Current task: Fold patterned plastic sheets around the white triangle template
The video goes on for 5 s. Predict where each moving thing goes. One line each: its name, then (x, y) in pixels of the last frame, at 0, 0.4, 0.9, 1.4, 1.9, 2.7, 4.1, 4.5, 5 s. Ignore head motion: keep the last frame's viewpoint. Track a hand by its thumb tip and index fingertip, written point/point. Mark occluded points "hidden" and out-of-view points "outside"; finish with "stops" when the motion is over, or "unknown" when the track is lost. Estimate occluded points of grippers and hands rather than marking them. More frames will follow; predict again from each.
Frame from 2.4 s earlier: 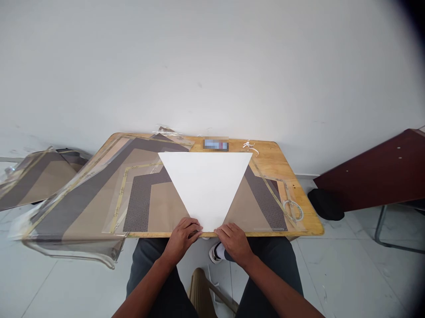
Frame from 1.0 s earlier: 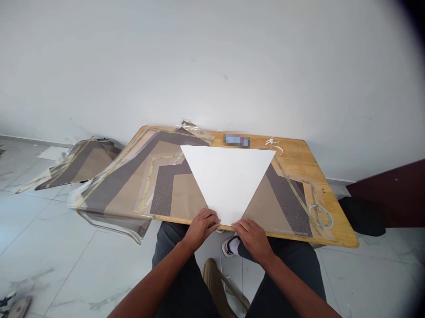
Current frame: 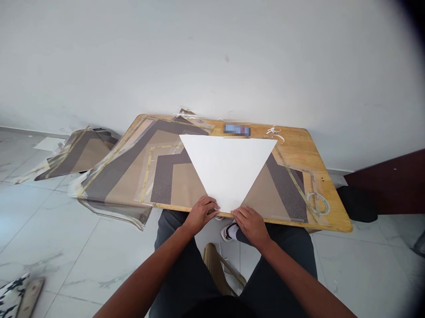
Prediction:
left hand: (220, 213)/(221, 210) (219, 210)/(222, 211) (216, 209)/(221, 193) (217, 210)/(221, 193) (217, 210)/(221, 193) (223, 212)/(224, 208) (223, 202)/(223, 204) stops
right hand: (235, 216)/(231, 214) (237, 218)/(231, 215) (237, 218)/(231, 215) (236, 214)/(231, 210) (223, 203)/(221, 181) (223, 202)/(221, 180) (236, 205)/(235, 206) stops

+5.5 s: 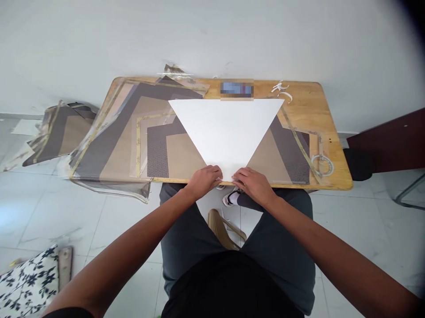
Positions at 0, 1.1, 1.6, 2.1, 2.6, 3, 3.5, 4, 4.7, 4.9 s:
brown patterned plastic sheet: (178, 154) (177, 153) (176, 154) (176, 154) (176, 154) (176, 154) (175, 155) (169, 149) (168, 137) (170, 146)
left hand: (222, 180)/(220, 180) (217, 179)/(222, 159) (217, 178)/(222, 159) (216, 177)/(222, 159) (215, 178)/(217, 156) (171, 184)/(170, 185) (157, 179)/(156, 180) (148, 163)/(150, 170) (164, 146)/(157, 138) (191, 137)/(195, 127)
right hand: (234, 182)/(233, 180) (236, 175)/(232, 172) (237, 176)/(238, 158) (236, 177)/(238, 158) (221, 176)/(213, 149) (222, 179)/(209, 150) (223, 179)/(208, 150) (223, 180)/(208, 150) (224, 177)/(206, 148) (222, 177)/(206, 147)

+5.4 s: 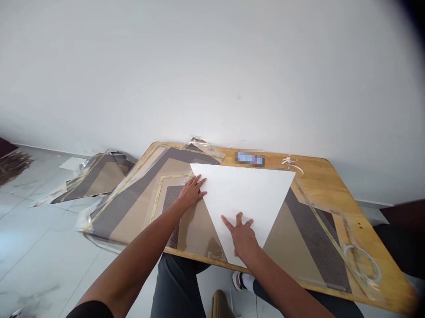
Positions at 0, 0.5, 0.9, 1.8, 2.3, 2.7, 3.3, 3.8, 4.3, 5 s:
brown patterned plastic sheet: (190, 219) (189, 219) (189, 219) (189, 219) (189, 219) (189, 219) (189, 219) (190, 220) (190, 215) (215, 194)
left hand: (207, 192)/(206, 179) (207, 193)/(206, 180) (208, 193)/(206, 180) (207, 191)/(206, 179) (207, 190)/(206, 178) (207, 190)/(206, 178) (171, 258)/(173, 264) (165, 248)/(166, 250) (170, 229)/(171, 233) (242, 197)/(240, 196)
right hand: (235, 257)/(224, 217) (237, 255)/(224, 217) (242, 256)/(225, 217) (241, 257)/(224, 215) (242, 259)/(224, 214) (241, 258)/(224, 214) (244, 259)/(225, 217) (242, 261)/(226, 218) (241, 262)/(227, 217) (241, 258)/(235, 228)

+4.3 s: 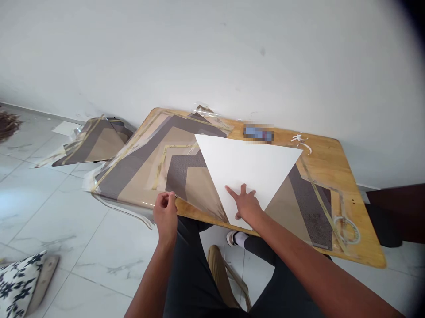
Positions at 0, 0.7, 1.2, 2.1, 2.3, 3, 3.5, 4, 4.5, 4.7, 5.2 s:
brown patterned plastic sheet: (196, 181) (217, 165) (220, 167) (223, 168) (224, 168) (223, 169) (228, 167) stops
left hand: (176, 192)/(176, 196) (246, 169)/(243, 169) (240, 174)/(243, 173) (244, 178)/(248, 171) (246, 179)/(250, 171) (249, 179)/(254, 171) (249, 177)/(254, 168) (250, 177)/(256, 169) (251, 177)/(258, 170) (251, 178)/(258, 170) (250, 179)/(256, 173)
right hand: (239, 223)/(228, 187) (240, 220)/(235, 197) (253, 186)/(252, 176) (250, 178)/(254, 165) (252, 179)/(254, 166) (252, 179)/(255, 165) (255, 177)/(259, 161) (259, 175)/(262, 161) (259, 175)/(262, 162) (259, 176)/(260, 162) (255, 178)/(258, 166)

